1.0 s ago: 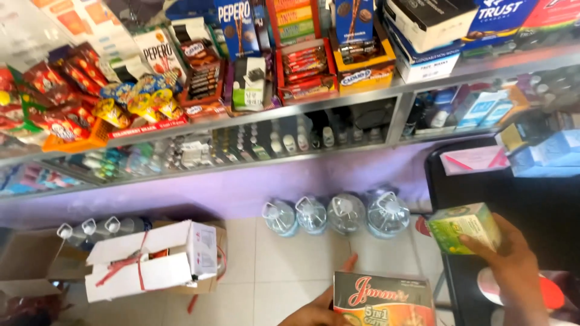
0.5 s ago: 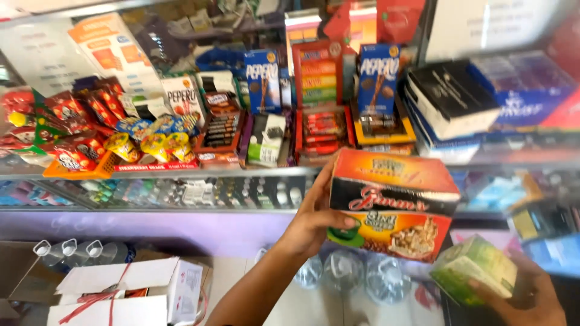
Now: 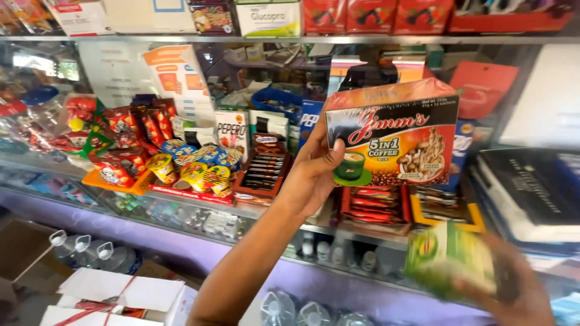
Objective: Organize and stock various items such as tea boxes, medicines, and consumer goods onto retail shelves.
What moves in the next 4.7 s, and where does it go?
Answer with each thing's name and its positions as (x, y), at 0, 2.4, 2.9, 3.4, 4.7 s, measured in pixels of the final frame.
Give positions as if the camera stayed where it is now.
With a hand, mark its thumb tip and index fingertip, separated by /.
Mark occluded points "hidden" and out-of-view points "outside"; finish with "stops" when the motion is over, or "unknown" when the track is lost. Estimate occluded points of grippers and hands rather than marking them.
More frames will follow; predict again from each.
Jimm's 5-in-1 coffee box: (391, 136) outside outside outside hidden
green Lipton tea box: (449, 261) (394, 166) hidden hidden (357, 151)
left hand: (342, 146)/(336, 104) (316, 157)/(315, 160) unknown
right hand: (458, 280)/(482, 239) outside outside outside (345, 172)/(365, 124)

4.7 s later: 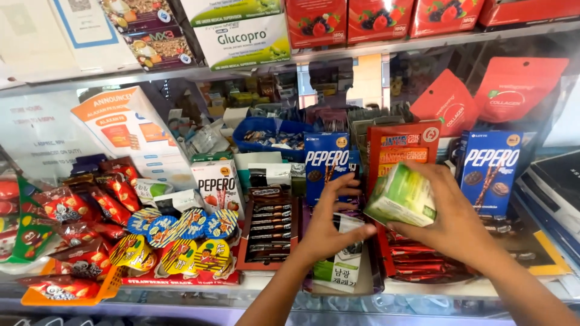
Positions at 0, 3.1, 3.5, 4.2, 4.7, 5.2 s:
green Lipton tea box: (401, 197) outside outside outside hidden hidden
right hand: (394, 229)/(408, 163) outside outside outside (423, 263)/(432, 247) outside

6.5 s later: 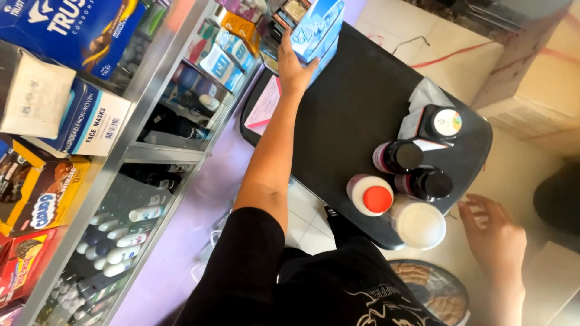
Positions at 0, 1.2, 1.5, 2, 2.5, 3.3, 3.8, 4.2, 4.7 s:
light blue EZ jelly box: (316, 27) (226, 256) (170, 283) (242, 254) (163, 208) (269, 146) (286, 127) (285, 134) (290, 136)
light blue EZ jelly box: (323, 56) (323, 56) (323, 56) (323, 56) (312, 58) (341, 111) (338, 104) (339, 108) (333, 85)
left hand: (318, 59)/(285, 27) (223, 237)/(240, 225) outside/(158, 258) outside/(148, 299) (188, 239)/(154, 222) (266, 178)/(262, 171) (288, 159)/(280, 151) (287, 163)/(269, 126) (287, 165)/(276, 131)
right hand: (464, 205)/(471, 200) (250, 290)/(210, 235) (224, 280)/(199, 233) (288, 269)/(281, 223) (299, 97)/(324, 58) (321, 115)/(345, 93) (316, 94)/(350, 81) (333, 107)/(358, 94) (312, 107)/(335, 79)

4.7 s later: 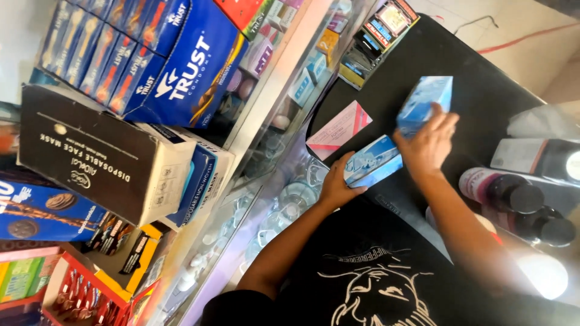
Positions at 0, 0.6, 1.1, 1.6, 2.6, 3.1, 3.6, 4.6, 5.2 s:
light blue EZ jelly box: (372, 162) (374, 172) (360, 217) outside outside hidden hidden hidden hidden
light blue EZ jelly box: (426, 105) (418, 122) hidden hidden outside hidden hidden hidden hidden
left hand: (364, 190)/(352, 153) (361, 196)/(350, 155) (326, 260)/(289, 189) outside outside unknown
right hand: (400, 131)/(438, 104) (436, 146)/(427, 100) unknown

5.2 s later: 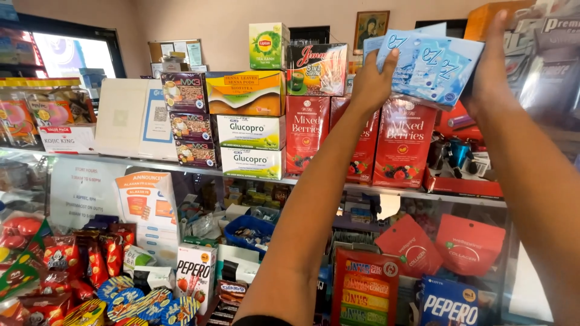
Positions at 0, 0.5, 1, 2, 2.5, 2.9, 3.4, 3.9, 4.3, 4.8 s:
light blue EZ jelly box: (430, 69) (428, 70) (417, 47) (291, 179) (277, 204) (280, 214) (289, 249) (281, 258) (279, 256) (398, 109)
light blue EZ jelly box: (390, 38) (370, 51) (370, 51) (408, 73) (404, 72) (401, 72) (396, 71) (383, 67) (386, 69) (373, 70)
left hand: (396, 50)/(383, 52) (397, 50)/(379, 53) (394, 36)/(372, 21) (262, 190)/(233, 164) (248, 210)/(227, 185) (248, 218)/(232, 192) (246, 244)/(234, 212) (239, 254)/(225, 220) (241, 251)/(226, 217) (357, 114)/(314, 90)
right hand: (507, 18)/(443, 34) (500, 28)/(455, 42) (472, 44)/(476, 46) (398, 55)/(404, 57) unknown

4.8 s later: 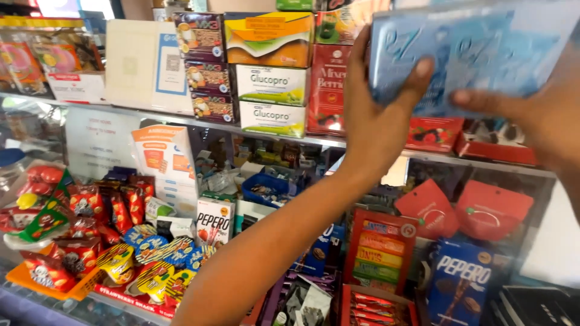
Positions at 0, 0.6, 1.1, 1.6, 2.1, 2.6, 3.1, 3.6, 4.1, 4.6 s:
light blue EZ jelly box: (467, 62) outside (453, 11) (450, 15) (444, 18) (438, 37) hidden hidden hidden hidden
light blue EZ jelly box: (419, 18) (401, 19) hidden hidden hidden hidden hidden hidden hidden hidden
left hand: (423, 64)/(366, 35) (323, 290)/(326, 257) (217, 297)/(217, 281) (217, 298)/(219, 284) (211, 310)/(210, 294) outside/(253, 317) outside outside unknown
right hand: (457, 102)/(480, 53) (470, 14)/outside (459, 23)/(475, 11) (465, 29)/(483, 23) (463, 26)/(474, 20) (476, 104)/(528, 64) outside unknown

